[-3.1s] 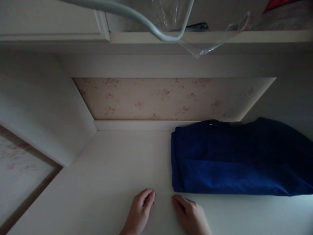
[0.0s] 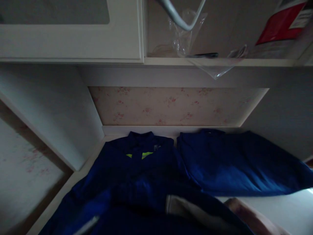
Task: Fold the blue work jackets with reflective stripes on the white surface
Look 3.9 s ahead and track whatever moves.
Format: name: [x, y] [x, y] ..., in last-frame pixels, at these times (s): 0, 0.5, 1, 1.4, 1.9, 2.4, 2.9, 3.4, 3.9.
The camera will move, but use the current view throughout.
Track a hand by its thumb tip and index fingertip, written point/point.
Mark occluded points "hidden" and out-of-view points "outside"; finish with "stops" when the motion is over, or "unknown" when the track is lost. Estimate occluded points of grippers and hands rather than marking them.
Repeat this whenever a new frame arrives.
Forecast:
blue work jacket with reflective stripes: [139, 183] [143, 186] [149, 190] [149, 186] [145, 180] [157, 177] [168, 173] [244, 226] [244, 226]
blue work jacket with reflective stripes: [240, 163] [240, 163] [240, 163] [240, 163] [240, 163] [240, 163] [246, 162] [221, 148] [213, 187]

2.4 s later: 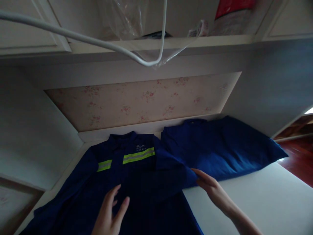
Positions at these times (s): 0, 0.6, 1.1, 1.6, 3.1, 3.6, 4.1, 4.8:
blue work jacket with reflective stripes: [120, 189] [130, 183] outside outside outside outside outside hidden
blue work jacket with reflective stripes: [220, 149] [223, 148] [194, 141] [194, 178] [113, 202] [117, 203] [121, 205] [106, 209]
left hand: [120, 203]/[116, 188] [145, 191]/[146, 187] unknown
right hand: [196, 177]/[189, 171] [209, 151]/[204, 146] [209, 138]/[201, 127] [228, 152]/[236, 151] [174, 172]/[179, 178] unknown

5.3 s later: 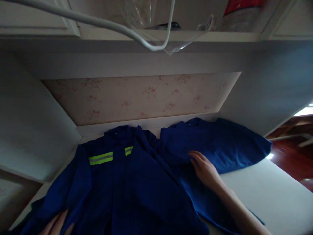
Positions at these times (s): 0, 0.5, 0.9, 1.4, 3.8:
blue work jacket with reflective stripes: [125, 186] [126, 184] [125, 179] [126, 179] hidden
blue striped work jacket with white logo: [215, 144] [215, 144] [220, 140] [218, 133] [122, 188]
right hand: [192, 161]/[186, 155] [204, 173]/[186, 160] [207, 138]/[203, 138] [212, 131]/[211, 136] [175, 132]/[175, 122]

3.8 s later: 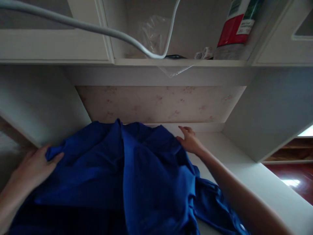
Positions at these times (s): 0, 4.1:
left hand: [66, 154]/[59, 149] [125, 192]/[126, 193]

